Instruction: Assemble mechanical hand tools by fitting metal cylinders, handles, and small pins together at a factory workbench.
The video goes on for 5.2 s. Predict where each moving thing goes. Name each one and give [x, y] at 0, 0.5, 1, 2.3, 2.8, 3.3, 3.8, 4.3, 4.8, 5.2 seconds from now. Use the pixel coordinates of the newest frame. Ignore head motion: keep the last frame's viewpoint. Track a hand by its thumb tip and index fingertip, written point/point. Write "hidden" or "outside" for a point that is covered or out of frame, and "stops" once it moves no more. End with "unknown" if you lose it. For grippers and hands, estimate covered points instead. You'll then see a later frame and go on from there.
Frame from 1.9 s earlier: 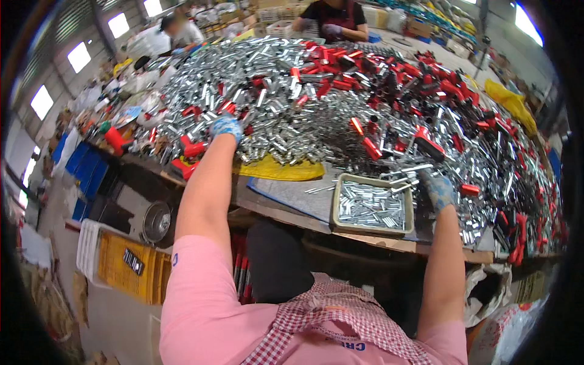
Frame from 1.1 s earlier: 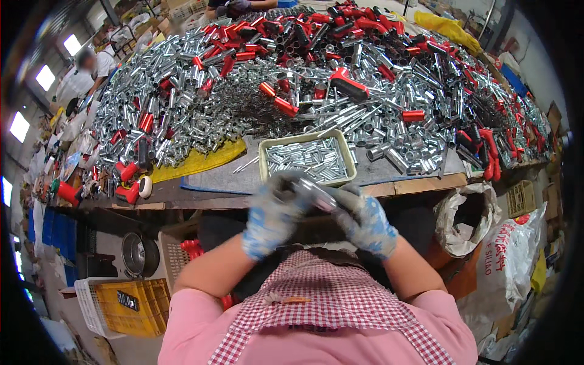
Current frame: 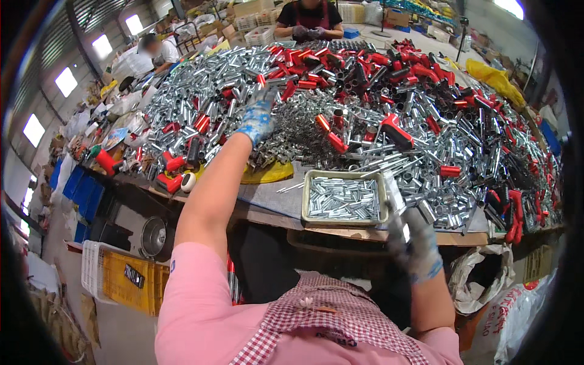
silver metal inner cylinder: [395, 196] [383, 208] [389, 214] [387, 215] [386, 206] [386, 184] [379, 175] [377, 179] [385, 178] [390, 182]
left hand: [271, 116]/[272, 89] [268, 84]/[266, 78] [281, 115]/[280, 105] [283, 113]/[279, 107] [288, 99]/[289, 98] [336, 188]/[334, 172] [347, 217]/[354, 199] [331, 197]/[339, 209] [349, 222]/[332, 191] [343, 222]/[342, 209]
right hand: [409, 209]/[392, 208] [401, 229]/[388, 212] [402, 232]/[393, 215] [395, 232]/[390, 216] [393, 224]/[389, 209] [376, 211]/[377, 198] [368, 194]/[372, 189] [362, 200]/[377, 186] stops

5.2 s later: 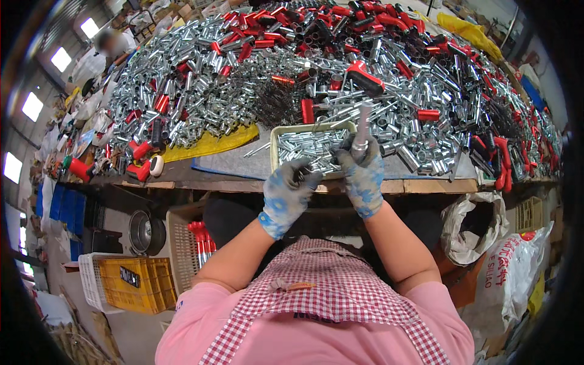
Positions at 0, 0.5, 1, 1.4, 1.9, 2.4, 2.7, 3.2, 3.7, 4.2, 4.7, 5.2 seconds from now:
silver metal inner cylinder: [362, 130] [341, 140] [338, 143] [373, 152] [381, 164] [368, 191] [365, 190] [360, 156] [357, 154] [350, 177] [330, 218] hidden
long chrome outer tube: hidden hidden hidden hidden hidden hidden hidden hidden [380, 40] [298, 158] [306, 214] [335, 209]
small dark coil spring: [302, 172] hidden hidden hidden hidden [321, 178] hidden hidden hidden hidden hidden hidden
left hand: [317, 179]/[314, 164] [279, 168]/[276, 163] [280, 139]/[292, 134] [355, 159]/[343, 156] [350, 160]/[343, 158] [326, 190]/[331, 175] [353, 199]/[363, 183] [388, 59]/[366, 53] [374, 52]/[371, 53] [276, 152]/[281, 147] [296, 188]/[306, 205] [327, 185]/[322, 185]
right hand: [338, 152]/[348, 138] [347, 164]/[351, 154] [340, 170]/[336, 165] [370, 181]/[361, 167] [383, 187]/[378, 171] [385, 207]/[383, 188] [366, 199]/[370, 170] [365, 170]/[366, 157] [362, 171]/[364, 159] [361, 191]/[361, 174] [318, 232]/[316, 204] [333, 229]/[335, 216]

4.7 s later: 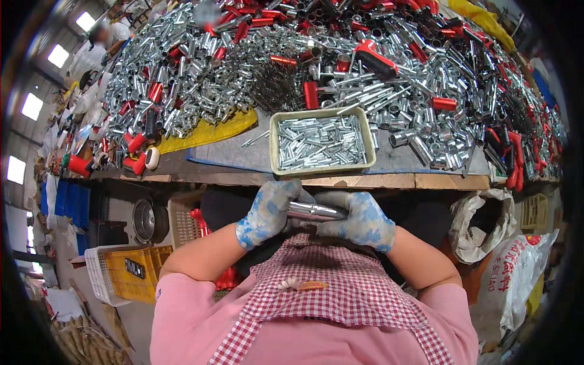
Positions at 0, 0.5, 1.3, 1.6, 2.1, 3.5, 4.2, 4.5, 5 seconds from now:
long chrome outer tube: [310, 211] [342, 203] [353, 206] [350, 210] [349, 212] [341, 227] [347, 220] [344, 229] [342, 230]
left hand: [299, 184]/[311, 200] [334, 178]/[328, 176] [342, 204]/[340, 196] [337, 218]/[344, 209] [334, 219]/[336, 211] [328, 235]/[333, 225] [323, 228]/[339, 218] [327, 236]/[329, 227] [330, 238]/[324, 224]
right hand: [323, 230]/[322, 198] [339, 226]/[342, 210] [348, 223]/[354, 210] [341, 225]/[350, 212] [341, 225]/[347, 214] [333, 240]/[336, 227] [342, 235]/[344, 222] [341, 242]/[344, 229] [343, 243]/[348, 224]

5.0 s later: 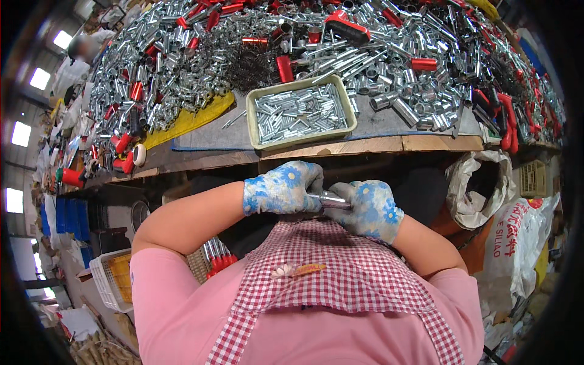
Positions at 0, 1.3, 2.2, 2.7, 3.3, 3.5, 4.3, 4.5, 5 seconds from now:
long chrome outer tube: [329, 201] [352, 158] [330, 159] [297, 161] [261, 167] [226, 180] [261, 175] [265, 175] hidden
red metal sleeve: [285, 68] [288, 68] [279, 156] [254, 130] [242, 143] [191, 151] [275, 156] [280, 158] [285, 161]
dark coil spring: hidden hidden hidden hidden hidden hidden [276, 133] [289, 137] hidden
left hand: [317, 210]/[311, 197] [291, 75]/[275, 57] [276, 165]/[274, 136] [255, 148]/[260, 127] [238, 165]/[260, 145] [193, 166]/[217, 151] [278, 170]/[271, 157] [281, 171]/[273, 158] [285, 173]/[278, 160]
right hand: [332, 215]/[336, 195] [366, 193]/[359, 170] [355, 189]/[334, 180] [324, 192]/[309, 179] [270, 189]/[263, 161] [244, 134]/[241, 113] [294, 131]/[281, 123] [312, 136]/[289, 126] [311, 138]/[281, 128]

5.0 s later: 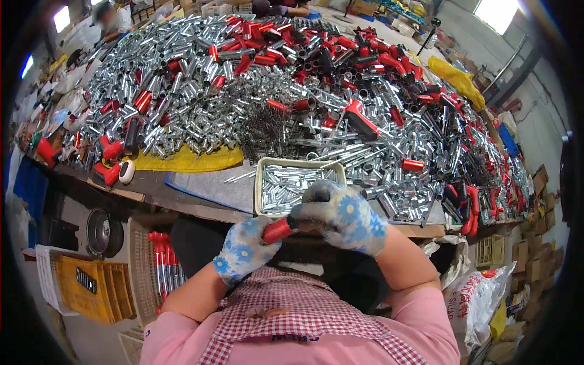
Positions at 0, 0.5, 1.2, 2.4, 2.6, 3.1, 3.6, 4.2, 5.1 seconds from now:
long chrome outer tube: hidden hidden hidden [231, 235] [235, 283] [269, 273] [244, 295] [235, 227] [252, 236]
red metal sleeve: [278, 230] [274, 237] [271, 243] [289, 252] [278, 269] [293, 270] [296, 290] [294, 249] [298, 255]
red and black pistol-grip handle: [361, 120] [361, 120] [394, 144] [336, 276] [343, 259] [345, 262] [357, 260] [337, 273] [335, 275]
left hand: [279, 242]/[273, 228] [275, 249]/[273, 232] [266, 257]/[261, 243] [261, 249]/[265, 237] [248, 298]/[250, 293] [283, 292]/[278, 267] [285, 317]/[280, 308] [264, 242]/[269, 232] [272, 242]/[268, 237]
right hand: [320, 222]/[299, 210] [298, 239]/[281, 225] [396, 153]/[388, 126] [329, 272]/[311, 264] [336, 274]/[316, 263] [345, 279]/[333, 260] [337, 289]/[326, 288] [330, 266]/[313, 261] [325, 275]/[314, 262]

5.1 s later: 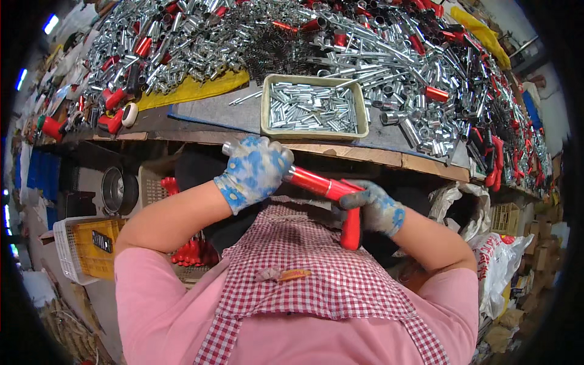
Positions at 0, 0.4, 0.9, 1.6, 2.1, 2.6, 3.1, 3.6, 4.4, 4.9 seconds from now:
long chrome outer tube: [258, 162] [253, 164] [240, 130] [235, 152] [320, 163] [285, 165] [280, 180] [297, 170] [317, 196] [314, 199]
red metal sleeve: [309, 181] [304, 178] [290, 161] [279, 174] [278, 193] [263, 207] [261, 220] hidden hidden hidden
red and black pistol-grip handle: [351, 206] [347, 195] [326, 199] [313, 198] [257, 209] [250, 228] [251, 238] [256, 229] hidden hidden
silver metal nozzle: hidden hidden hidden hidden hidden [146, 89] [305, 139] [308, 156] [336, 187] [342, 181]
left hand: [281, 168]/[277, 161] [276, 186]/[273, 174] [267, 141]/[268, 131] [260, 161]/[258, 153] [180, 56]/[161, 48] [138, 79]/[154, 75] [316, 153]/[306, 150] [315, 176]/[301, 164] [325, 212]/[318, 195] [321, 215]/[319, 195]
right hand: [339, 205]/[328, 190] [339, 198]/[328, 181] [331, 183]/[301, 175] [312, 204]/[290, 179] [262, 218]/[254, 194] [250, 229]/[249, 214] [250, 238]/[249, 226] [350, 181]/[344, 155] [343, 199]/[329, 178] [333, 206]/[345, 182]

